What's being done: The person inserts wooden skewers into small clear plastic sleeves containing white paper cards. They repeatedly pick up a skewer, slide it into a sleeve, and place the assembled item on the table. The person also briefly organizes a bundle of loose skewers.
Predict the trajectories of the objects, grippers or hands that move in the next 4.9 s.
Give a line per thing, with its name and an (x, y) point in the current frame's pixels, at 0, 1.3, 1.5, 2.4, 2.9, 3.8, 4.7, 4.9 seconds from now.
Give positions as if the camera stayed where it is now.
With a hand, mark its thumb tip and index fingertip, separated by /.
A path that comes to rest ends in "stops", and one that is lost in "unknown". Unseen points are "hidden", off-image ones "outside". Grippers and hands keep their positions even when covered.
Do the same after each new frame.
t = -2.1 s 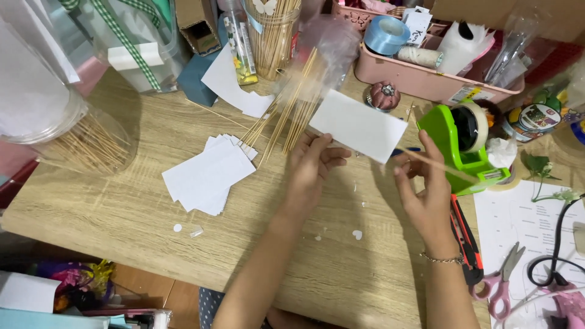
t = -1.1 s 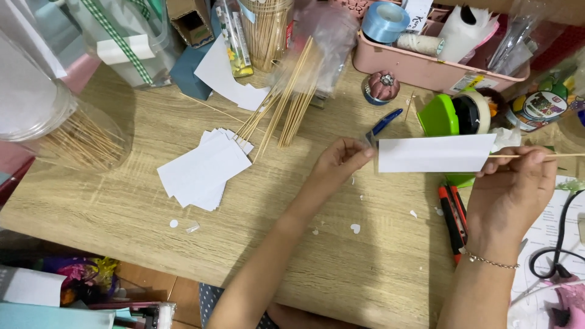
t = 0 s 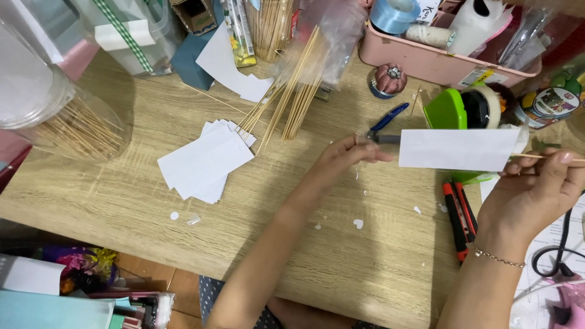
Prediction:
white paper card: (456, 149) (285, 99) (190, 128) (200, 163) stops
skewer with clear plastic sleeve: (505, 154) (514, 151) (494, 147) (428, 134) (401, 129) (310, 50) hidden hidden
left hand: (376, 146)/(377, 156) (229, 130)/(242, 112) (141, 157)/(155, 141) (396, 207)/(405, 212) (365, 183)/(370, 184) (277, 99)/(273, 104) (314, 106)/(279, 100) (315, 104)/(286, 96)
right hand: (564, 152)/(546, 160) outside/(569, 169) (567, 158)/(557, 164) (427, 167)/(419, 153) (386, 180)/(381, 168) (393, 171)/(388, 156) (399, 170)/(392, 156) (400, 170)/(395, 155)

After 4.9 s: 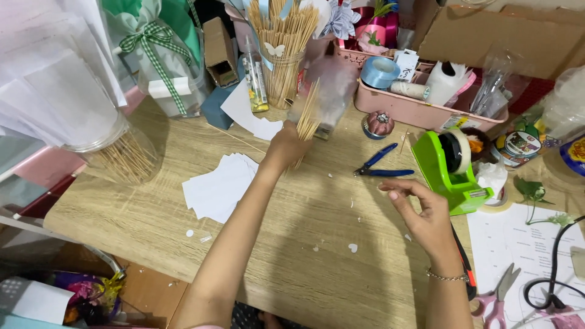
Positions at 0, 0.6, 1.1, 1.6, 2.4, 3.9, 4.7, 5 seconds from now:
bundle of skewers with clear sleeves: (311, 114) (330, 141) (422, 138) (447, 152) (362, 121) (368, 138) (331, 135) (325, 127)
left hand: (319, 141)/(295, 135) (328, 169)/(326, 180) (383, 219)/(373, 218) (387, 201)/(372, 207) (371, 179)/(373, 176) (366, 164)/(382, 169) (329, 150)/(343, 155) (318, 142)/(325, 150)
right hand: (387, 193)/(382, 180) (383, 192)/(377, 183) (371, 204)/(369, 193) (391, 214)/(394, 205) (359, 211)/(365, 180) (352, 198)/(363, 212) (341, 203)/(336, 200) (339, 204)/(330, 199)

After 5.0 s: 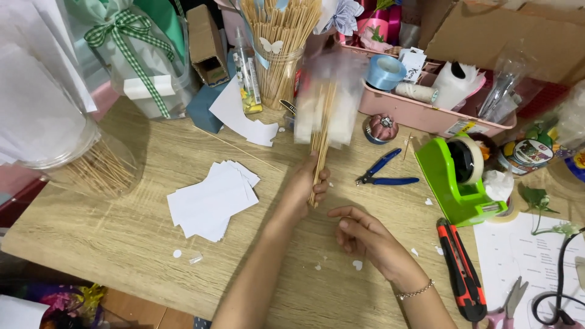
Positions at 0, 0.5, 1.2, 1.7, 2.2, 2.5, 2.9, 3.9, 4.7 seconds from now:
bundle of skewers with clear sleeves: (323, 133) (318, 131) (326, 121) stops
bunch of skewers with sleeved white cards: hidden hidden hidden outside outside (13, 97) outside (391, 230) (384, 227)
white paper card: hidden hidden hidden hidden hidden hidden hidden (403, 205) (397, 177)
skewer with clear plastic sleeve: hidden hidden hidden hidden hidden hidden hidden (400, 236) (441, 186)
left hand: (316, 151)/(324, 159) (301, 145)/(326, 150) (238, 150)/(245, 144) outside (56, 113)/outside (33, 104)/(23, 101) outside (404, 202)/(379, 167) (379, 173)/(362, 160)
right hand: (341, 222)/(331, 215) (343, 220)/(331, 213) (333, 216)/(321, 208) (352, 200)/(340, 193) (357, 198)/(346, 191) (355, 203)/(343, 196) (355, 205)/(342, 198) (409, 201)/(423, 189) (462, 196)/(454, 171)

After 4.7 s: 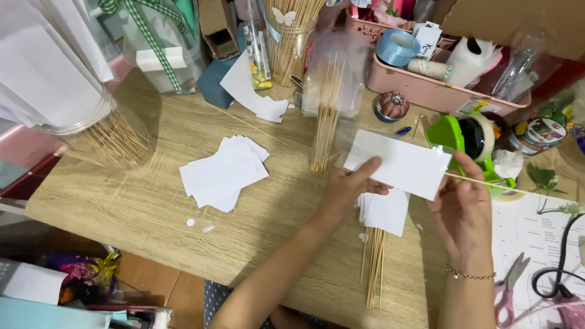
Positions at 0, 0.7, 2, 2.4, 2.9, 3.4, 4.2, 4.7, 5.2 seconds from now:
white paper card: (398, 164) (450, 187) (413, 182) (225, 176) stops
skewer with clear plastic sleeve: (443, 175) (500, 188) (507, 190) (481, 188) (430, 171) (405, 172) (368, 140) (330, 102) hidden
white paper card: hidden hidden hidden hidden hidden hidden hidden (387, 197) (401, 191)
skewer with clear plastic sleeve: hidden hidden hidden hidden hidden hidden hidden (383, 231) (402, 224)
left hand: (379, 160)/(363, 146) (380, 168)/(379, 172) (306, 187)/(348, 166) (193, 195)/(204, 188) (329, 225)/(326, 204) (338, 152)/(337, 142) (397, 194)/(394, 189) (319, 150)/(314, 156) (326, 119)/(328, 114)
right hand: (464, 185)/(457, 159) (556, 190)/(525, 195) (571, 190)/(549, 196) (536, 184)/(528, 191) (461, 182)/(452, 177) (462, 192)/(452, 181) (395, 213)/(387, 208) (398, 200)/(402, 188) (408, 192)/(425, 175)

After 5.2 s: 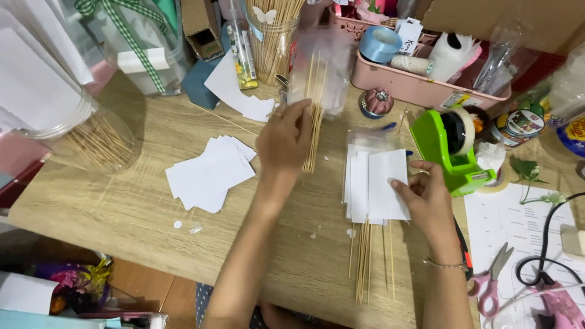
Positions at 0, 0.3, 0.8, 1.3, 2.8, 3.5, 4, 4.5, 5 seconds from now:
white paper card: (388, 185) (401, 182) (371, 143) (422, 165) (435, 180) (427, 182) (273, 145) (209, 174) (205, 175)
skewer with clear plastic sleeve: (390, 218) (403, 224) (415, 154) (466, 172) (483, 185) (479, 185) (486, 179) (455, 162) (403, 163)
left hand: (310, 114)/(312, 109) (360, 162)/(356, 182) (364, 151)/(357, 174) (355, 147)/(347, 153) (366, 160)/(377, 162) (368, 163)/(382, 168) (209, 158)/(230, 151) (185, 192)/(192, 185) (370, 226)/(378, 233)
right hand: (395, 186)/(412, 168) (411, 183)/(426, 169) (431, 181)/(438, 154) (524, 180)/(504, 184) (547, 188)/(519, 195) (548, 189)/(523, 198) (538, 182)/(532, 163) (508, 172)/(504, 176) (407, 186)/(406, 165)

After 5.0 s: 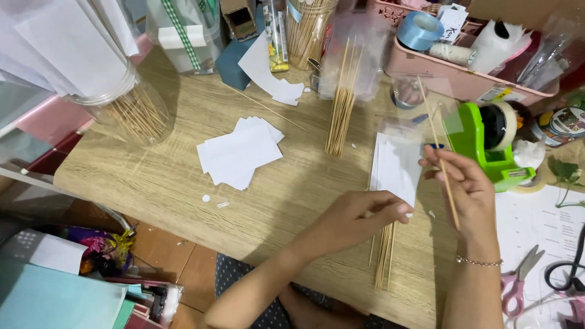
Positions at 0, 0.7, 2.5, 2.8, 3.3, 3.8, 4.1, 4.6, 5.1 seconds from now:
skewer with clear plastic sleeve: (438, 151) (417, 127) hidden hidden hidden hidden hidden hidden hidden
skewer with sleeved white card: hidden hidden (400, 185) (400, 185) (400, 185) (414, 183) (440, 187) (473, 223) outside
left hand: (405, 208)/(409, 218) (410, 194)/(418, 193) unknown
right hand: (439, 175)/(440, 154) (430, 176)/(439, 138) (453, 162)/(454, 145) (443, 167)/(435, 156) (391, 208)/(420, 227) (405, 230)/(407, 231) (437, 248)/(437, 260) (447, 289)/(448, 284) outside

